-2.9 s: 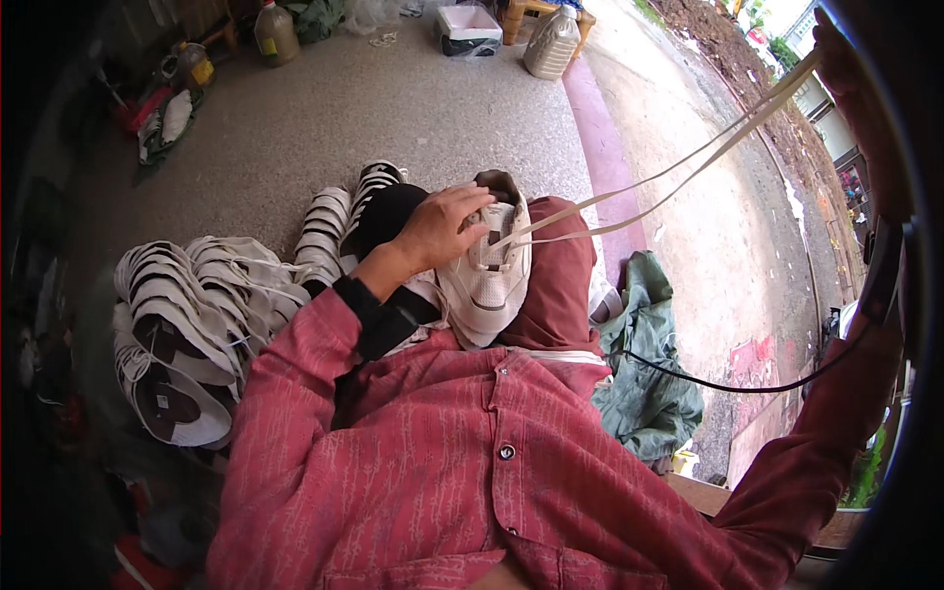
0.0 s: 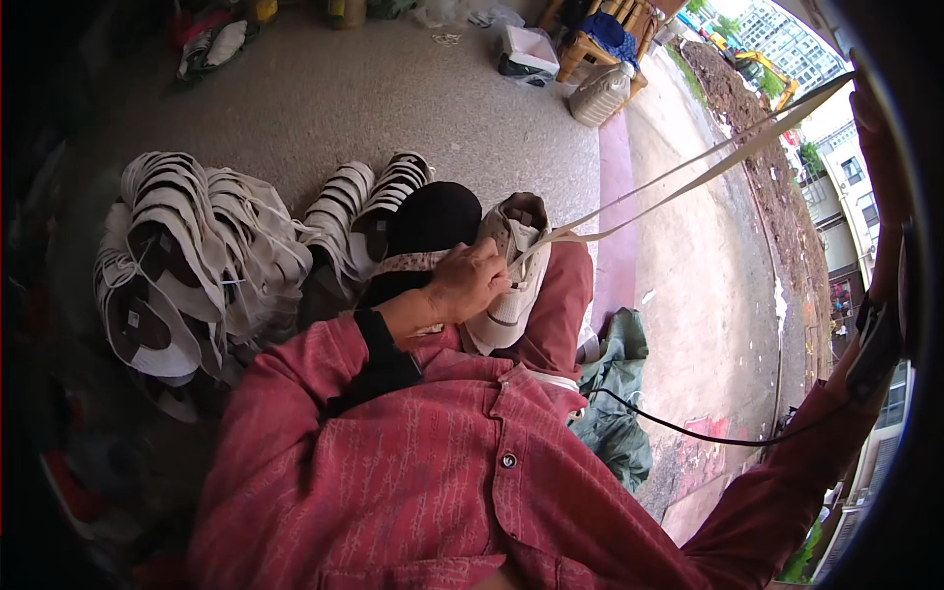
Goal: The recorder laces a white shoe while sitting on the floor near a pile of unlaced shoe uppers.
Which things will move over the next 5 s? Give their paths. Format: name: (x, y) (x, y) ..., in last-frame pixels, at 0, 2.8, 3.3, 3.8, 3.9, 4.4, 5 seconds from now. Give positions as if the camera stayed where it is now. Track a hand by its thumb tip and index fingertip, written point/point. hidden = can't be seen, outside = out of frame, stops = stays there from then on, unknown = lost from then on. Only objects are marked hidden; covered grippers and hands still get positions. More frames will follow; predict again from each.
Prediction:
white shoe upper with brown lining: (510, 277) (522, 285) (545, 264) (545, 264) (545, 264) (545, 264) (548, 277)
white flat shoelace: (693, 174) (638, 183) (635, 180) (680, 253) (612, 264) (498, 270) (524, 284)
left hand: (508, 284)/(497, 277) (529, 235)/(534, 233) (507, 272)/(508, 254) (539, 363)/(533, 365) (527, 324)/(514, 353) (336, 220)/(337, 223) (521, 273)/(525, 265)

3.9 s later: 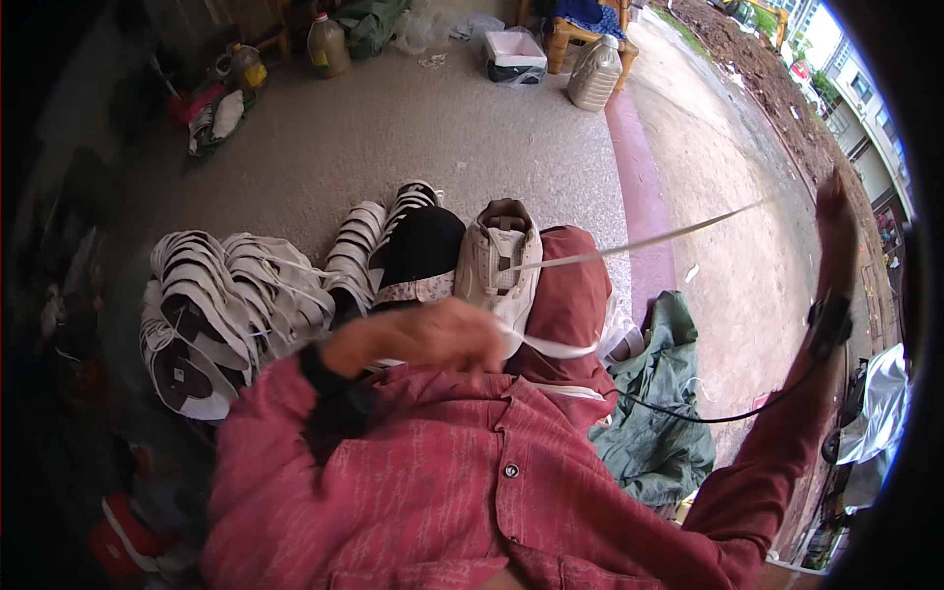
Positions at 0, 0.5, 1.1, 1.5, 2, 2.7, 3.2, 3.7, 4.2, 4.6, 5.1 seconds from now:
white shoe upper with brown lining: (499, 270) (499, 270) (511, 287) (512, 289) (512, 288) (518, 282) (515, 288) (510, 280) stops
white flat shoelace: (590, 257) (501, 283) (526, 293) (528, 296) (527, 294) (514, 289) (521, 292) (459, 238) (501, 270) stops
left hand: (498, 337)/(496, 367) (342, 262)/(345, 263) (520, 283)/(523, 274) (519, 289)/(522, 281) (515, 288)/(521, 279) (493, 241)/(490, 234) (519, 278)/(515, 276) (326, 83)/(327, 70) (481, 299)/(461, 282) (486, 294)/(463, 300) (473, 286)/(465, 276)
right hand: (846, 246)/(841, 220) (652, 249)/(646, 244) (540, 298)/(535, 301) (535, 293)/(533, 299) (538, 297)/(541, 279) (538, 295)/(540, 277) (537, 291)/(540, 273) (549, 274)/(531, 269) (536, 301)/(532, 288) (544, 292)/(543, 279) (519, 277)/(525, 263)

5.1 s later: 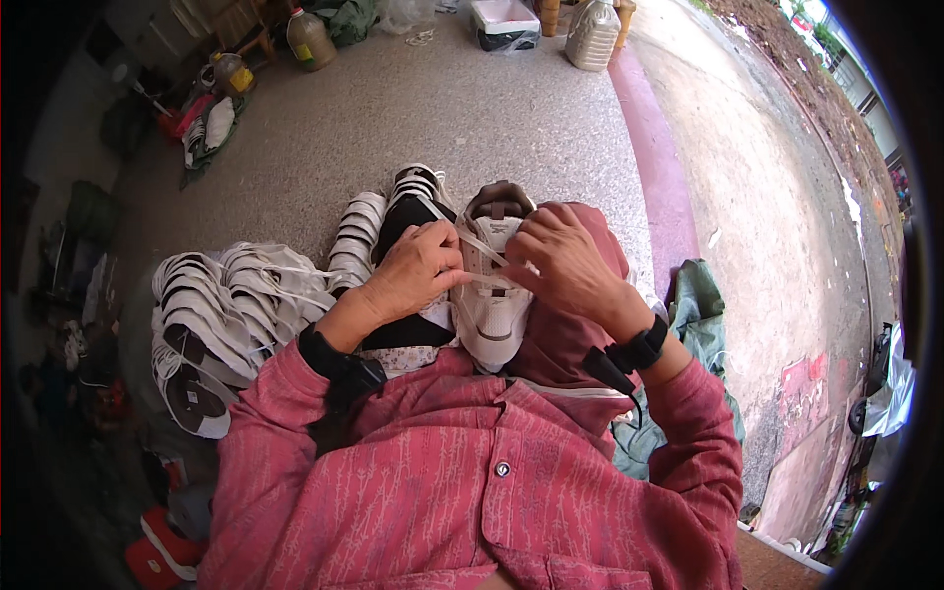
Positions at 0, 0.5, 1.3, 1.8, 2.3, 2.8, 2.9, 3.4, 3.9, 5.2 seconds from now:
white flat shoelace: (490, 263) (499, 283) (515, 274) (492, 285) (508, 277) (415, 269) (412, 270) (437, 276) (482, 288) (490, 283)
left hand: (464, 283)/(454, 273) (464, 296)/(452, 289) (501, 280)/(494, 269) (415, 277)/(452, 280) (300, 182)/(328, 190) (136, 257)/(138, 238) (126, 269)/(127, 248) (321, 221)/(335, 226) (474, 284)/(466, 285) (467, 287)/(474, 264)
right hand: (513, 269)/(519, 253) (523, 189)/(522, 203) (516, 200)/(513, 208) (661, 203)/(651, 173) (700, 327)/(704, 317) (508, 284)/(508, 265) (504, 285)/(509, 271) (506, 287)/(511, 272) (500, 291)/(503, 280) (513, 275)/(520, 253)

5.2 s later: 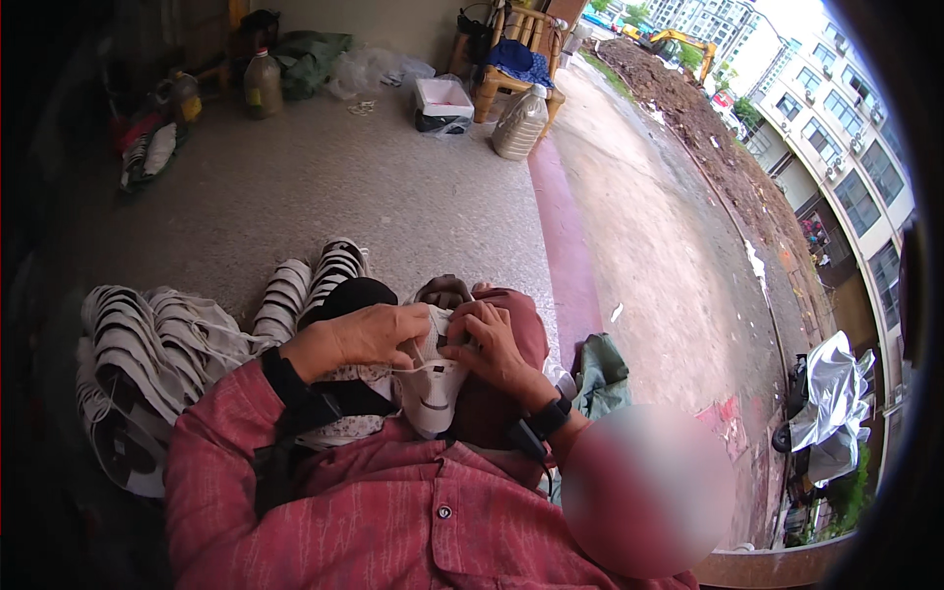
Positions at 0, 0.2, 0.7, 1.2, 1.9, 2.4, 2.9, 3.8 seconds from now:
white flat shoelace: (428, 360) (421, 361) (415, 367) (460, 354) (483, 330) (510, 341) (501, 345) (490, 351)
left hand: (407, 363)/(415, 342) (412, 363)/(419, 343) (416, 359)/(407, 346) (420, 373)/(409, 355) (425, 370)/(414, 363) (429, 372)/(432, 364) (427, 348)/(435, 345) (425, 368)/(425, 357)
right hand: (448, 353)/(455, 334) (442, 351)/(441, 337) (430, 359)/(432, 359) (468, 310)/(460, 309) (615, 256)/(621, 263) (706, 285)/(707, 272) (728, 299)/(725, 286) (708, 315)/(698, 305)

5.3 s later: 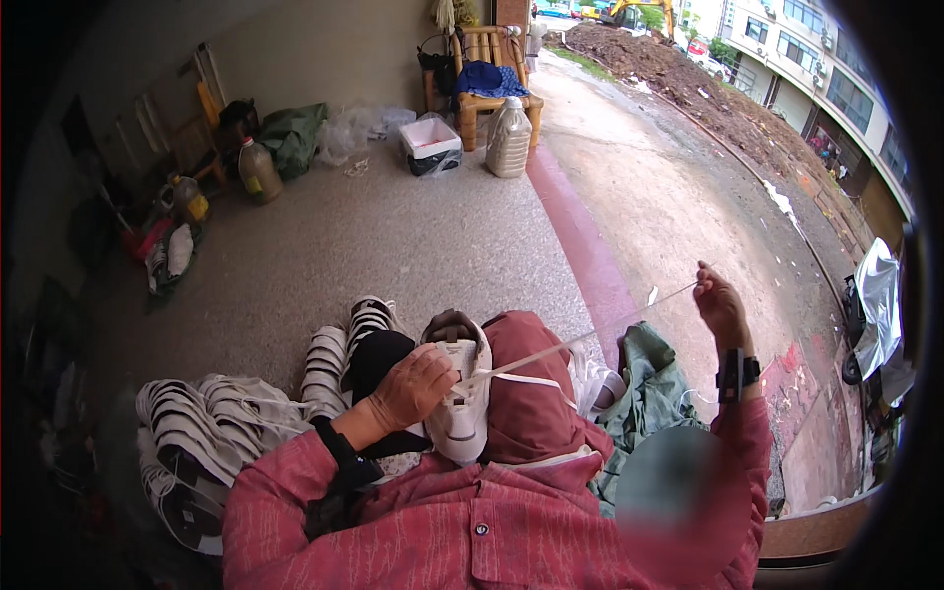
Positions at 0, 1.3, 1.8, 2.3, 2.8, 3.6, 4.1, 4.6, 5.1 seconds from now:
white flat shoelace: (519, 364) (520, 362) (461, 381) (452, 385) (460, 388) (472, 390) (478, 387) (439, 351) (446, 373)
left hand: (445, 385)/(455, 373) (506, 429)/(518, 398) (243, 369)/(252, 361) (177, 394)/(182, 384) (360, 382)/(356, 360) (471, 378)/(475, 371) (474, 378)/(480, 372) (274, 221)/(267, 223) (406, 431)/(420, 434)
right hand: (705, 269)/(700, 262) (751, 235)/(739, 224) (694, 299)/(687, 297) (656, 293)/(650, 292) (503, 386)/(505, 393) (491, 381)/(493, 387) (492, 378)/(484, 359) (490, 371)/(487, 357) (482, 365)/(476, 352)

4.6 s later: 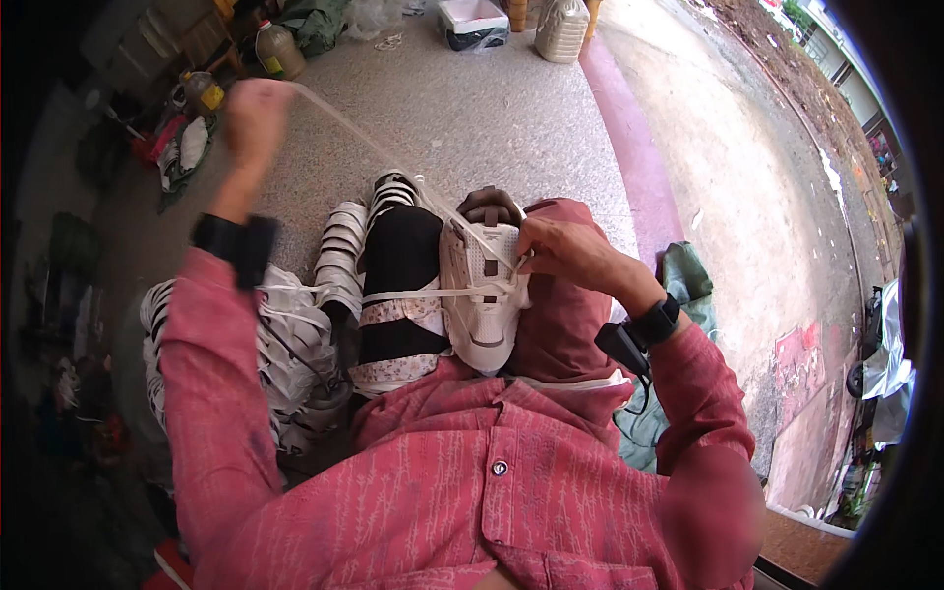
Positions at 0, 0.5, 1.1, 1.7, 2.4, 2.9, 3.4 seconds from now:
white flat shoelace: (472, 236) (478, 265) (471, 274) (453, 274) (489, 279) stops
left hand: (283, 87)/(275, 90) (424, 330)/(439, 333) (460, 347)/(469, 356) (180, 251)/(190, 238) (330, 255)/(336, 253) (458, 278)/(451, 282) (469, 274)/(460, 278)
right hand: (530, 268)/(529, 251) (522, 259)/(517, 243) (502, 258)/(506, 250) (501, 249)/(504, 243) (643, 286)/(639, 277) (511, 280)/(511, 277) (515, 282)/(512, 279)

